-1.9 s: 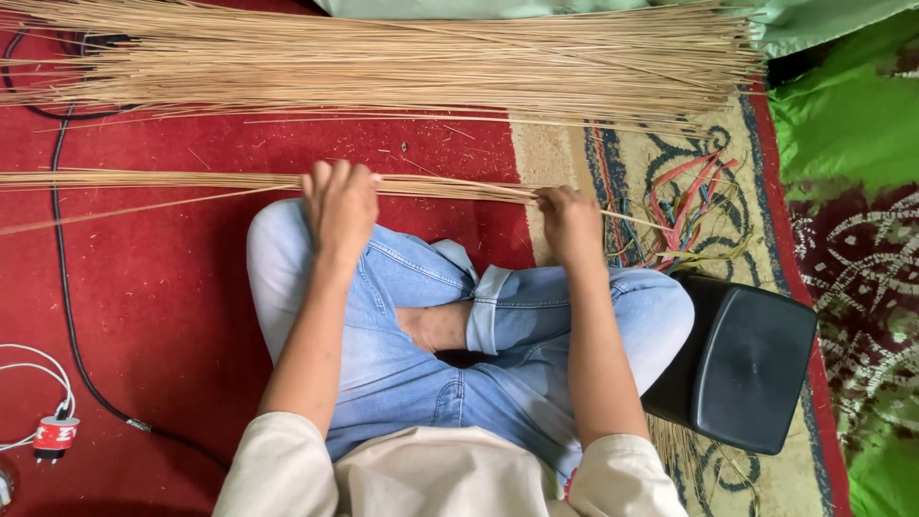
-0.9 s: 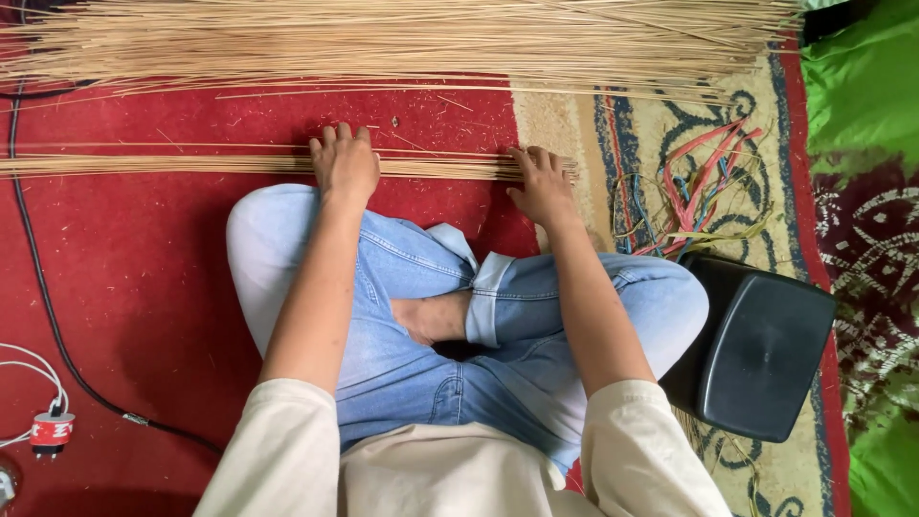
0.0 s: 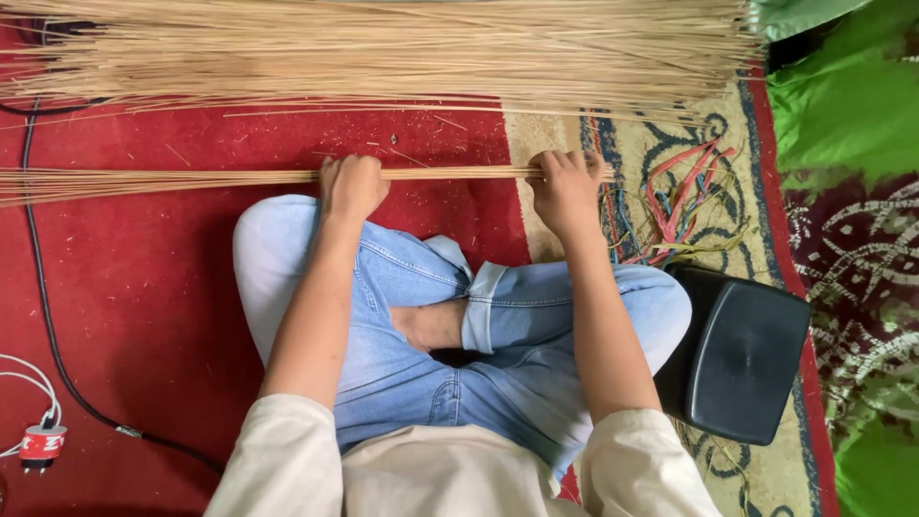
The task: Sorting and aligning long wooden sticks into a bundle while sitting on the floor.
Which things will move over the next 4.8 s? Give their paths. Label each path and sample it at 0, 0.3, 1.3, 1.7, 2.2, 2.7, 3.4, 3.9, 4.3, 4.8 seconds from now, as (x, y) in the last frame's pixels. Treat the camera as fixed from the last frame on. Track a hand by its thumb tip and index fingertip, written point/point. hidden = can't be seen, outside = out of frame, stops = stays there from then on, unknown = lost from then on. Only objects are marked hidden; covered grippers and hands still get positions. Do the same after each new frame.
small bundle of long wooden sticks: (294, 177) (306, 172) (320, 187) (317, 184) (322, 190) (320, 182) (316, 187) (309, 187) (307, 186) (319, 176)
left hand: (381, 179)/(374, 181) (379, 160)/(365, 174) (412, 192)/(395, 191) (410, 177)/(393, 181) (420, 194)/(414, 189) (411, 172)/(395, 171) (413, 191)/(406, 187) (412, 189)/(397, 181) (416, 182)/(401, 183) (415, 171)/(409, 156)
right hand: (529, 182)/(539, 165) (686, 143)/(645, 118) (668, 143)/(637, 133) (647, 143)/(594, 136) (657, 146)/(640, 153) (674, 144)/(638, 135) (660, 139)/(610, 125) (590, 153)/(588, 197) (643, 138)/(606, 126) (684, 155)/(631, 147)

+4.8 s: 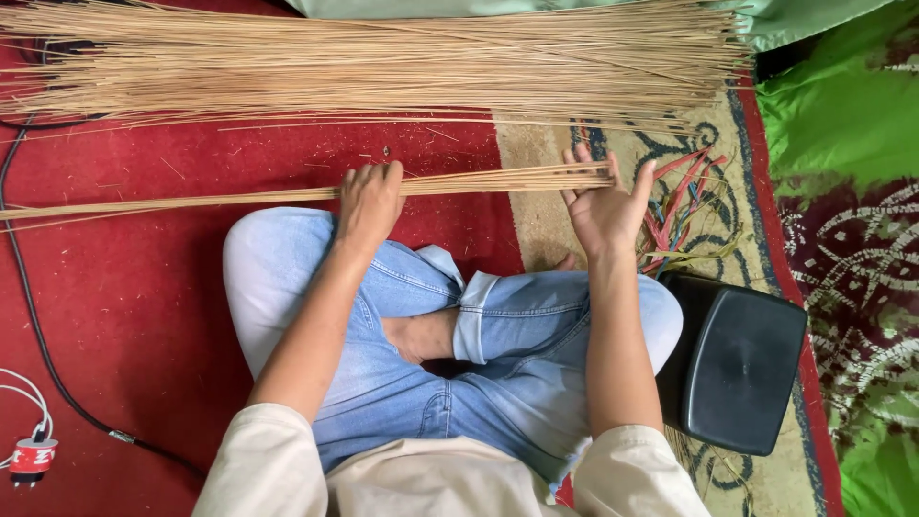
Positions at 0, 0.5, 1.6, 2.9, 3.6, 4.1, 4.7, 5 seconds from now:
small bundle of long wooden sticks: (299, 195) (334, 207) (396, 194) (357, 204) (307, 203) (285, 200) stops
left hand: (401, 185)/(395, 171) (407, 191)/(389, 198) (437, 202)/(439, 193) (384, 187)/(363, 197) (354, 183)/(345, 195) (361, 211)/(349, 205) (389, 209)/(387, 206) (390, 208)/(385, 197)
right hand: (660, 159)/(611, 153) (733, 185)/(696, 180) (795, 219)/(779, 223) (743, 173)/(721, 174) (591, 192)/(574, 201) (532, 229)/(549, 233) (536, 213)/(543, 205) (532, 213)/(539, 198)

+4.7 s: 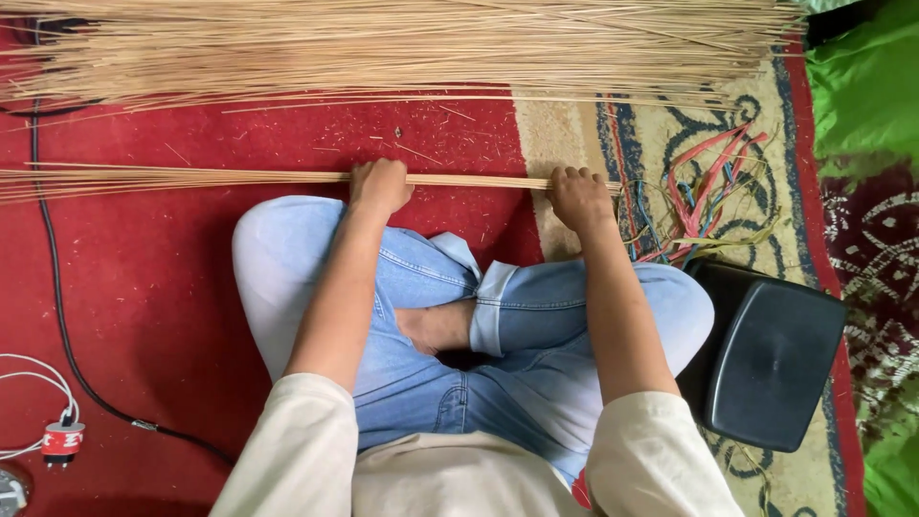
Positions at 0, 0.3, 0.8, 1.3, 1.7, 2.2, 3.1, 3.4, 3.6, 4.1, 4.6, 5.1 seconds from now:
single thin wooden stick: (477, 96) (477, 96) (477, 96) (503, 103) (490, 109) (457, 132) (286, 272) (327, 267) (417, 242) (468, 222) (537, 210) (520, 234)
left hand: (403, 187)/(400, 184) (403, 186)/(398, 174) (416, 147)/(404, 116) (418, 140)/(408, 112) (395, 134)/(399, 112) (381, 141)/(379, 138) (437, 250)/(422, 260) (403, 228)/(398, 241) (418, 230)/(408, 241) (407, 213)/(398, 223) (400, 201)/(395, 211) (442, 220)/(424, 224)
right hand: (555, 192)/(563, 184) (551, 192)/(559, 176) (550, 170)/(563, 143) (545, 162)/(558, 125) (546, 156)/(563, 111) (549, 131)/(550, 123) (528, 260)/(532, 256) (563, 240)/(568, 240) (562, 234)/(567, 237) (544, 218)/(551, 221) (564, 209)/(568, 214) (525, 233)/(527, 230)

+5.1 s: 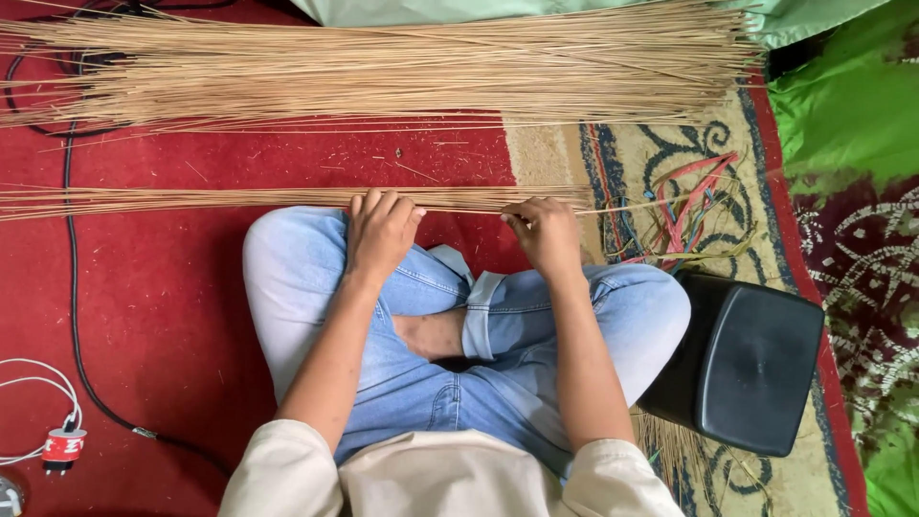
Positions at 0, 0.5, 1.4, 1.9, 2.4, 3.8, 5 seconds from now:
single thin wooden stick: (495, 211) (461, 186) (313, 220) (288, 224) (377, 195) (501, 204) (437, 191)
left hand: (425, 206)/(409, 211) (388, 190)/(378, 200) (384, 194)/(373, 205) (436, 223)/(416, 232) (385, 191)/(375, 199) (405, 198)/(377, 211) (385, 193)/(368, 210)
right hand: (505, 220)/(507, 217) (536, 197)/(541, 198) (537, 200)/(546, 204) (483, 234)/(488, 229) (545, 198)/(554, 201) (530, 209)/(535, 210) (540, 199)/(541, 199)

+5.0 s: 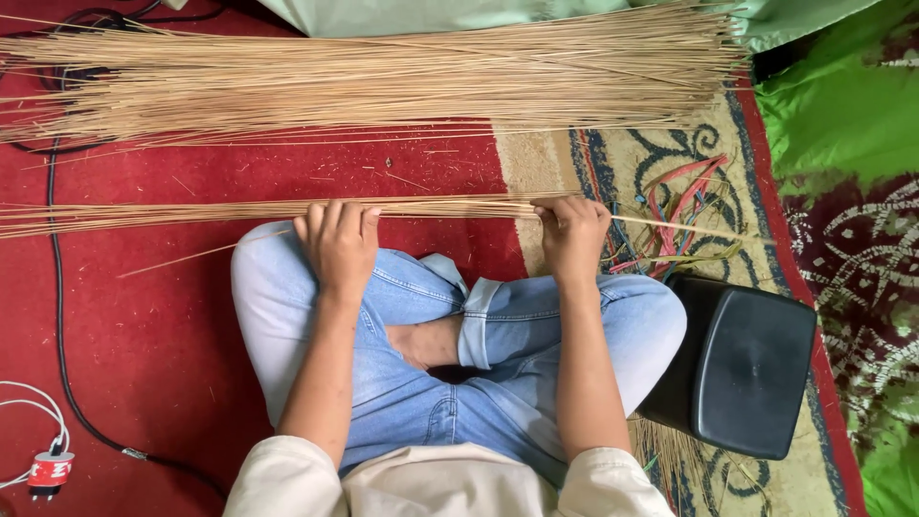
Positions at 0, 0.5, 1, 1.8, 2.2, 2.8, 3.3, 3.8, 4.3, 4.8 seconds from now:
single thin wooden stick: (431, 200) (309, 240) (286, 225) (396, 223) (471, 220) (470, 214) (331, 209) (301, 192) (290, 178) (295, 186)
left hand: (379, 202)/(362, 218) (421, 228)/(399, 238) (393, 216)/(374, 221) (385, 223)/(371, 237) (400, 220)/(386, 232) (387, 215)/(377, 224) (381, 208)/(368, 213) (384, 186)/(378, 188) (391, 204)/(382, 185) (388, 219)/(385, 192)
right hand: (533, 206)/(534, 207) (495, 233)/(503, 236) (504, 235)/(509, 234) (525, 226)/(532, 227) (518, 226)/(523, 225) (525, 220)/(527, 219) (527, 217)/(522, 213) (530, 195)/(528, 188) (517, 226)/(521, 192) (522, 217)/(523, 210)

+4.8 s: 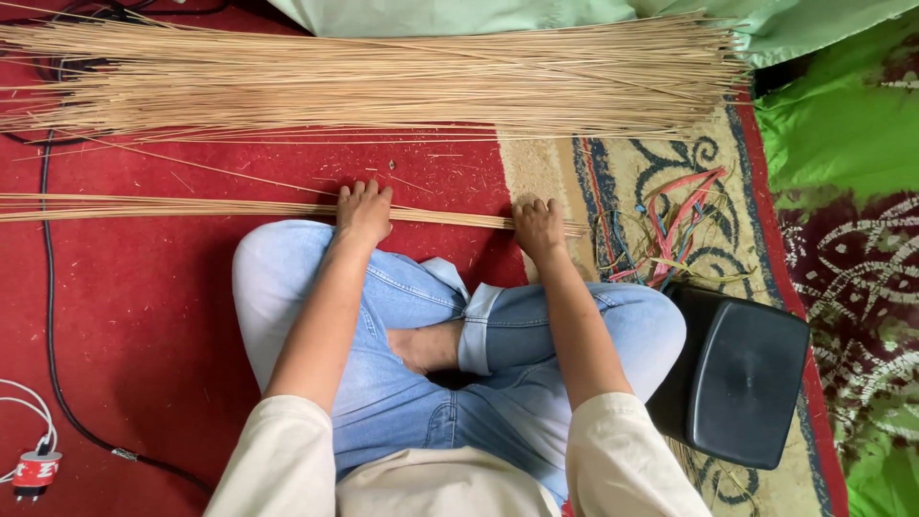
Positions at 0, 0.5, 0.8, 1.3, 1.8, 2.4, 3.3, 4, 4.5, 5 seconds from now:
small bundle of long wooden sticks: (280, 208) (286, 211) (314, 212) (321, 209) (348, 210) (350, 209) (352, 210) (336, 214) (332, 211) (319, 204)
left hand: (389, 222)/(386, 195) (389, 189)/(370, 201) (387, 195)/(372, 208) (388, 190)/(373, 204) (412, 211)/(398, 210) (412, 207)/(396, 212) (417, 211)/(407, 209) (421, 218)/(413, 214) (421, 213)/(408, 215) (416, 193)/(405, 199)
right hand: (522, 224)/(523, 217) (556, 211)/(575, 183) (681, 182)/(693, 165) (686, 173)/(652, 158) (707, 171)/(689, 165) (709, 174)/(667, 170) (724, 179)/(660, 172) (654, 168)/(611, 178) (664, 169)/(599, 175) (548, 218)/(570, 217)

